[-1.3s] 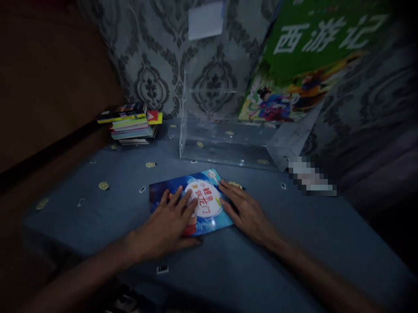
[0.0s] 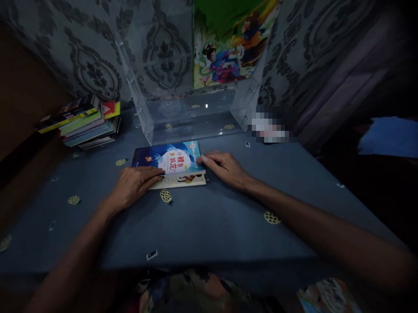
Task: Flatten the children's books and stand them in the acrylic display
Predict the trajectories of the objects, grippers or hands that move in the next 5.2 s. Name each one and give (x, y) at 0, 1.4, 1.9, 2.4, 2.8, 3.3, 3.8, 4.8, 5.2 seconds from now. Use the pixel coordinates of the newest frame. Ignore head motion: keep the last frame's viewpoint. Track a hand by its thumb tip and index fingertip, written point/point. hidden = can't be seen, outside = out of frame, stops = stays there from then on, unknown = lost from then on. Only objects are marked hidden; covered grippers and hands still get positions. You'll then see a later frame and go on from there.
blue children's book with cartoon fish cover: (169, 165) (168, 190) (161, 177) (163, 177) (162, 175) (162, 176) (161, 175) (158, 178) (158, 190)
left hand: (162, 175)/(164, 172) (146, 195)/(150, 189) (139, 176)/(144, 168) (136, 176)/(143, 164) (144, 166)/(149, 158) (145, 163)/(150, 153) (149, 164)/(151, 161) (181, 212)/(180, 195) (185, 244)/(181, 200)
right hand: (201, 158)/(198, 169) (190, 178)/(198, 183) (182, 173)/(187, 171) (175, 157)/(175, 144) (175, 158)/(175, 145) (177, 158)/(176, 146) (185, 181)/(178, 168) (185, 180)/(178, 169) (185, 194)/(179, 180)

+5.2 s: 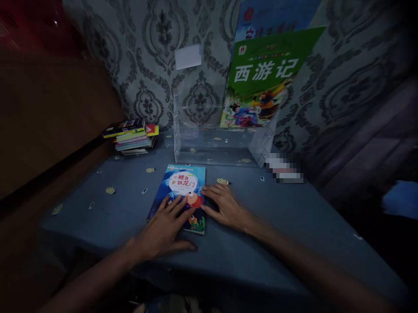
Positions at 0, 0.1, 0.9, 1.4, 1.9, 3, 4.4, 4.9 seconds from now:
blue children's book with cartoon fish cover: (180, 196) (180, 204) (182, 224) (187, 194) (191, 199) (192, 200) (190, 190) (191, 190)
left hand: (195, 249)/(197, 208) (190, 277)/(196, 222) (136, 242)/(150, 226) (169, 186)/(161, 173) (170, 190)/(171, 179) (182, 196)/(175, 178) (186, 209)/(189, 210) (181, 203)/(183, 208)
right hand: (201, 205)/(197, 193) (202, 221)/(198, 206) (224, 211)/(225, 209) (213, 191)/(224, 193) (217, 200)/(220, 199) (199, 197)/(201, 181) (219, 188)/(208, 198) (216, 198)/(210, 193)

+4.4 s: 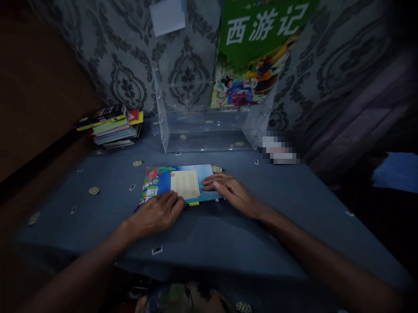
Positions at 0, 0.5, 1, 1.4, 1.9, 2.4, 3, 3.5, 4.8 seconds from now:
blue children's book with cartoon fish cover: (180, 185) (181, 185) (177, 170) (167, 161) (175, 181) (176, 181) (176, 181) (177, 182) (178, 179)
left hand: (177, 206)/(182, 205) (171, 202)/(174, 205) (141, 180)/(150, 181) (131, 148)/(138, 162) (155, 165)/(153, 174) (164, 167)/(164, 164) (167, 166)/(167, 158) (167, 167)/(167, 160) (188, 198)/(200, 192)
right hand: (212, 181)/(201, 191) (210, 191)/(203, 185) (198, 175)/(197, 169) (185, 168)/(189, 173) (183, 175)/(188, 178) (196, 171)/(192, 165) (191, 163)/(190, 154) (192, 161)/(191, 155) (203, 177)/(193, 168)

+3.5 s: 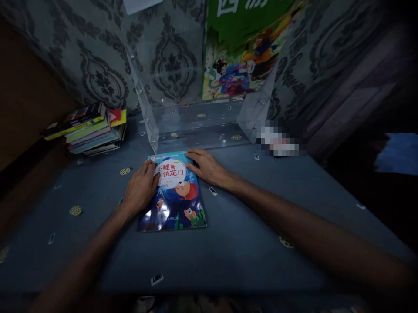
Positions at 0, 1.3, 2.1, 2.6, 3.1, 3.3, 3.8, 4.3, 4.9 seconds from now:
left hand: (159, 173)/(157, 164) (186, 212)/(199, 202) (195, 228)/(196, 213) (182, 209)/(188, 194) (163, 176)/(161, 164) (163, 177)/(160, 165) (162, 176)/(161, 165) (159, 174)/(156, 164) (148, 167)/(150, 164)
right hand: (185, 164)/(184, 155) (200, 182)/(188, 172) (200, 182)/(190, 177) (197, 183)/(188, 180) (184, 171)/(185, 157) (184, 173)/(185, 157) (187, 205)/(187, 175) (191, 222)/(186, 178) (190, 219)/(184, 179)

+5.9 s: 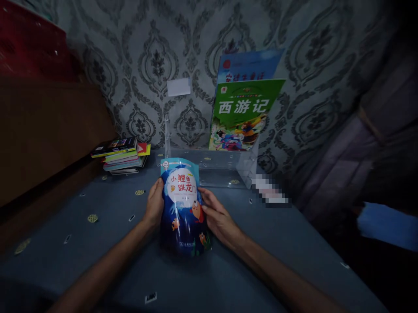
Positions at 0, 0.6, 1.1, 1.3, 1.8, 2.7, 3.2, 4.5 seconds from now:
blue children's book with cartoon fish cover: (183, 205) (188, 203) (187, 200) (187, 202) (190, 200) (194, 201) (187, 224) (176, 221)
right hand: (201, 206)/(199, 189) (207, 207)/(208, 190) (207, 203)/(207, 178) (208, 203)/(205, 179) (210, 203)/(204, 179) (214, 196)/(210, 175) (207, 205)/(200, 206) (208, 204)/(202, 207)

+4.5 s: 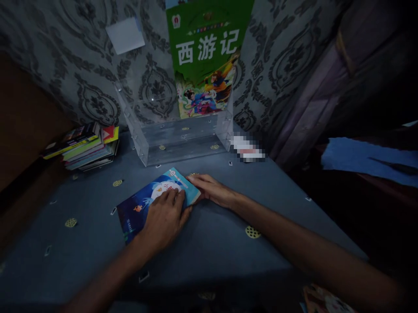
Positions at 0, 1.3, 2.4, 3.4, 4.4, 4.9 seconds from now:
blue children's book with cartoon fish cover: (157, 204) (174, 202) (173, 209) (172, 179) (182, 207) (177, 205)
left hand: (188, 207)/(184, 192) (164, 212)/(167, 204) (155, 187)/(156, 181) (153, 202)/(177, 192) (161, 183)/(165, 176) (192, 194)/(206, 186)
right hand: (186, 180)/(181, 183) (197, 178)/(192, 175) (190, 188)/(186, 189) (196, 144)/(182, 165) (201, 180)/(195, 177) (205, 176)/(197, 174)

